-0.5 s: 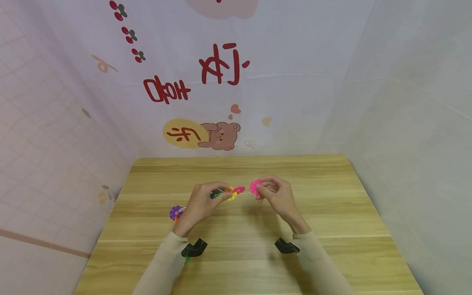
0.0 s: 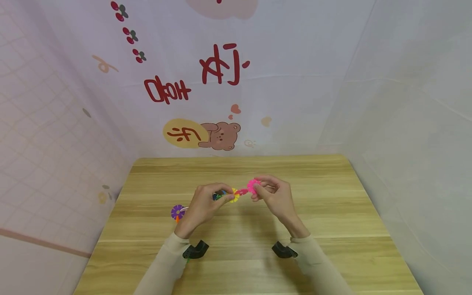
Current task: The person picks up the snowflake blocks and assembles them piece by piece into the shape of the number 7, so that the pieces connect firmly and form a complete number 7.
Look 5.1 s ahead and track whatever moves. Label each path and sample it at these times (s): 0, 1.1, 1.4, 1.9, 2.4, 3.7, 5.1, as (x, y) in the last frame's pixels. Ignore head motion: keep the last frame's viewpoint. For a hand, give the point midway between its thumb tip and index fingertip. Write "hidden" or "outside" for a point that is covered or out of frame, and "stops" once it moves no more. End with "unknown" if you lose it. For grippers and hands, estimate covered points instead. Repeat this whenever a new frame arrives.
multicolored snowflake block chain: (178, 212) (188, 215) (185, 218) (185, 217) (185, 216) (160, 220) (176, 213)
pink snowflake block: (254, 186) (250, 192) (251, 192) (252, 193) (250, 193) (222, 183) (242, 188)
blue snowflake block: hidden hidden hidden hidden hidden (225, 191) (260, 185)
left hand: (234, 198) (238, 201) (240, 201) (241, 200) (240, 200) (214, 190) (235, 194)
right hand: (253, 184) (249, 190) (250, 191) (251, 191) (248, 191) (224, 191) (261, 185)

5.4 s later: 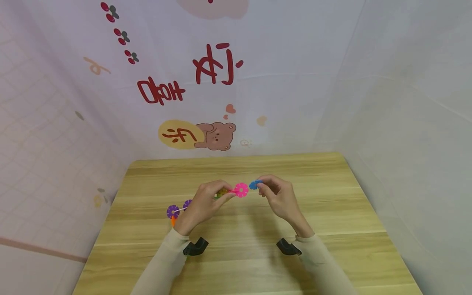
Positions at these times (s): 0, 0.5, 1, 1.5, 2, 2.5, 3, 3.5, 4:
multicolored snowflake block chain: (173, 212) (175, 211) (176, 208) (179, 208) (178, 209) (175, 196) (191, 178) (212, 172) (237, 172)
pink snowflake block: (241, 190) (243, 191) (246, 192) (247, 193) (246, 194) (245, 198) (249, 209) (253, 211) (260, 218)
blue snowflake block: (255, 184) (253, 187) (255, 190) (256, 190) (254, 191) (253, 197) (257, 211) (260, 215) (265, 224)
left hand: (234, 196) (236, 197) (238, 199) (240, 198) (239, 200) (237, 202) (243, 208) (247, 207) (256, 208)
right hand: (257, 187) (255, 189) (258, 191) (258, 191) (256, 193) (254, 201) (249, 205) (252, 211) (259, 218)

